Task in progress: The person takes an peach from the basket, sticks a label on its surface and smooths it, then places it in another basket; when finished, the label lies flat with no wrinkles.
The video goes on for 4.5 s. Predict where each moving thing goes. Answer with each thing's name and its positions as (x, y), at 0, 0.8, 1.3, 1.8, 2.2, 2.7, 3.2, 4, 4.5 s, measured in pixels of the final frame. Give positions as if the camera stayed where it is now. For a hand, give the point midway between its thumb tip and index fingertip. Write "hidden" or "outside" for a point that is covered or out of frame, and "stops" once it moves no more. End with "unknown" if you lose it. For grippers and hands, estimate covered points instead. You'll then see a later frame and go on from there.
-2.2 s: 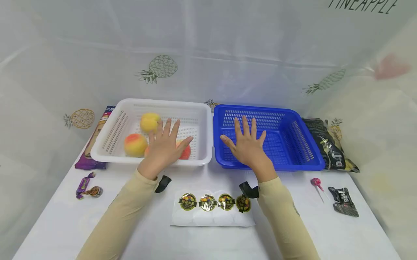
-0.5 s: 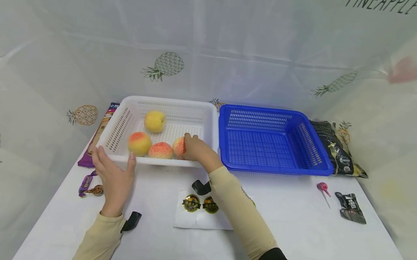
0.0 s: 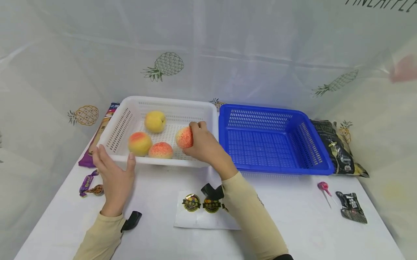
red speckled peach: (186, 138) (225, 180) (216, 184) (214, 178) stops
white sticker backing sheet: (215, 211) (215, 211) (215, 211) (215, 211) (215, 211) (215, 211) (215, 211) (219, 208) (232, 211)
round gold and black label: (192, 203) (192, 203) (192, 203) (192, 203) (192, 203) (192, 203) (192, 203) (195, 198) (205, 205)
round gold and black label: (211, 204) (211, 204) (211, 204) (211, 204) (211, 204) (211, 204) (211, 204) (212, 201) (225, 202)
left hand: (112, 152) (114, 152) (115, 152) (115, 152) (115, 151) (115, 151) (121, 160) (179, 214) (188, 217)
right hand: (187, 138) (226, 184) (218, 186) (216, 177) (214, 177) (214, 174) (224, 182) (213, 209) (207, 227)

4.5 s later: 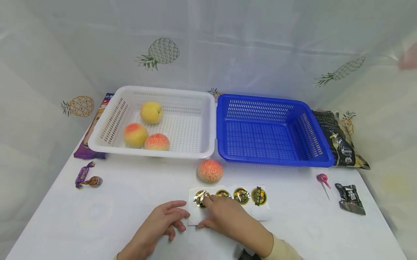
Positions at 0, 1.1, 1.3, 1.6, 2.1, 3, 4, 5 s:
round gold and black label: (202, 199) (199, 192) (201, 193) (203, 192) (203, 189) stops
round gold and black label: (222, 196) hidden hidden hidden (223, 186) hidden hidden hidden
left hand: (184, 211) (191, 203) (195, 204) (197, 201) (200, 200) (195, 189) stops
right hand: (203, 221) (199, 203) (199, 201) (201, 199) stops

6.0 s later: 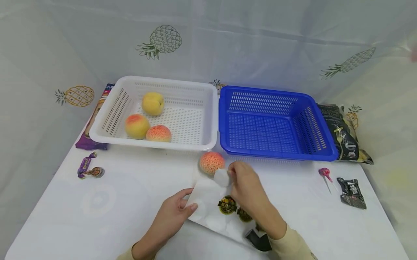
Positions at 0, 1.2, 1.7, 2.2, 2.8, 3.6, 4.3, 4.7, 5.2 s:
red speckled peach: (212, 163) (212, 163) (213, 164) (211, 173) (209, 175) (205, 166) (212, 172) (214, 173) (217, 170)
white sticker backing sheet: (226, 210) (200, 232) stops
round gold and black label: (222, 178) (228, 171) (229, 170) (229, 161) (215, 172) (212, 158) (221, 172) (222, 171) (225, 170)
round gold and black label: (227, 205) (193, 227) stops
left hand: (197, 200) (183, 193) (213, 166) (215, 171) (213, 170) (210, 161) (213, 169) (214, 170) (218, 164)
right hand: (231, 176) (234, 169) (233, 167) (235, 166) (226, 180) (212, 181) (226, 164) (225, 164) (240, 156)

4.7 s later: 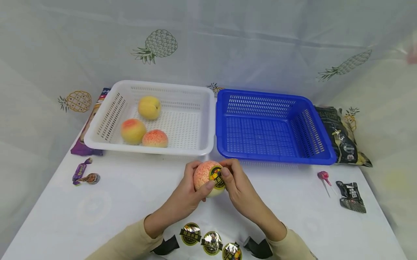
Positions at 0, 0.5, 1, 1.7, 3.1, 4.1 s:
red speckled peach: (210, 178) (212, 176) (214, 148) (242, 116) (242, 135) (236, 138)
round gold and black label: (218, 177) (221, 175) (225, 151) (249, 117) (247, 136) (246, 140)
left hand: (211, 175) (214, 170) (220, 149) (245, 111) (246, 136) (113, 138)
right hand: (221, 170) (236, 161) (324, 138) (323, 139) (323, 140) (280, 119)

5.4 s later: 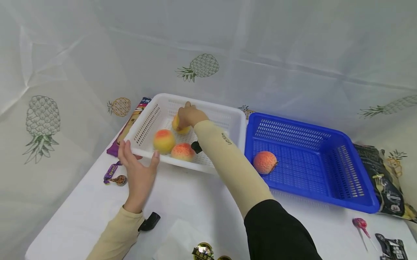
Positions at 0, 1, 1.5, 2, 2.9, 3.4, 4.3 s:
yellow peach with red blush: (182, 124) (244, 188) (236, 198) stops
white sticker backing sheet: (193, 247) (193, 247) (193, 247) (193, 247) outside (255, 241) (263, 241)
round gold and black label: (203, 252) (203, 252) (203, 252) (203, 252) (221, 244) (232, 224) (242, 219)
left hand: (139, 147) (141, 148) (141, 148) (148, 165) (196, 222) (205, 201) (235, 218)
right hand: (179, 121) (245, 191) (239, 201) (239, 200) (242, 223) (241, 222) (250, 222)

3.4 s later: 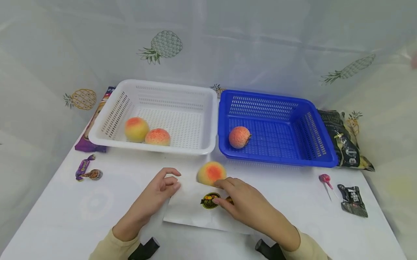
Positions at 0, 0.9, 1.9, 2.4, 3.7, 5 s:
white sticker backing sheet: (208, 207) (213, 205) (212, 203) (209, 214) (196, 221) (212, 231)
round gold and black label: (210, 201) (219, 194) (224, 193) (221, 202) (233, 208) (212, 189)
left hand: (180, 183) (210, 194) (213, 197) (203, 200) (182, 206) (214, 199)
right hand: (215, 197) (223, 196) (221, 203) (222, 211) (242, 213) (211, 194)

